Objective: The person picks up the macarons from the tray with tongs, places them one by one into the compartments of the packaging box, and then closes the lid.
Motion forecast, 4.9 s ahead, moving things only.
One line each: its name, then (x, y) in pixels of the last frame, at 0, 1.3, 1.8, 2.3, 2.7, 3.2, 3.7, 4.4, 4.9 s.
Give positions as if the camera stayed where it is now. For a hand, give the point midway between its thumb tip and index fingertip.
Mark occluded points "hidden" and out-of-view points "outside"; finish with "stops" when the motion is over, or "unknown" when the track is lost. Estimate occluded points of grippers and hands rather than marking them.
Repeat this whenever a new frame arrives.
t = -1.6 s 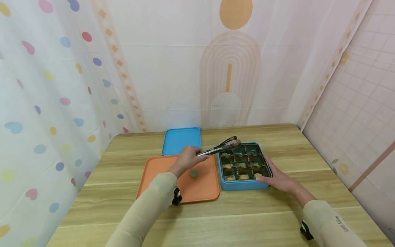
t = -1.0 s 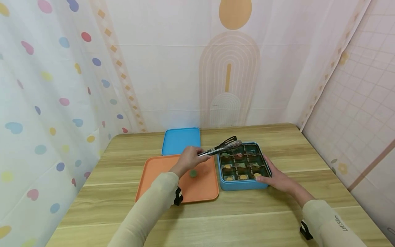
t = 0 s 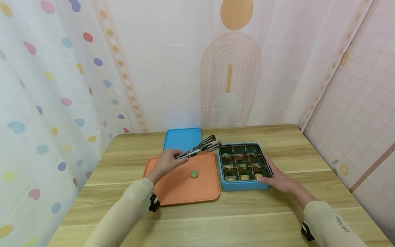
metal tongs: (197, 150) (173, 179) stops
left hand: (176, 160) (154, 186) stops

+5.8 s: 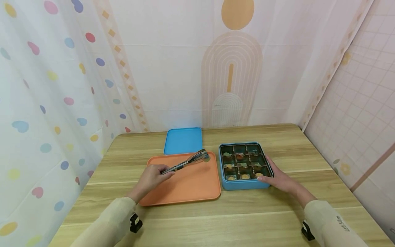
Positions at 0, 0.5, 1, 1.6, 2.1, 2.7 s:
metal tongs: (184, 164) (199, 152) (221, 145) (235, 145) (231, 144) (205, 138)
green macaron: (206, 158) (220, 147) (242, 143) (254, 146) (253, 154) (253, 154)
left hand: (165, 174) (179, 163) (200, 156) (212, 154) (210, 155) (187, 149)

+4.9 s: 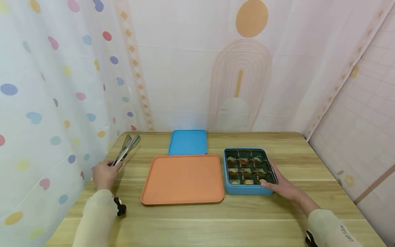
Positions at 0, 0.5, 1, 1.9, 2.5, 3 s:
metal tongs: (122, 154) (119, 158) (119, 161) (118, 164) stops
left hand: (111, 162) (109, 165) (108, 166) (131, 144) (151, 141) unknown

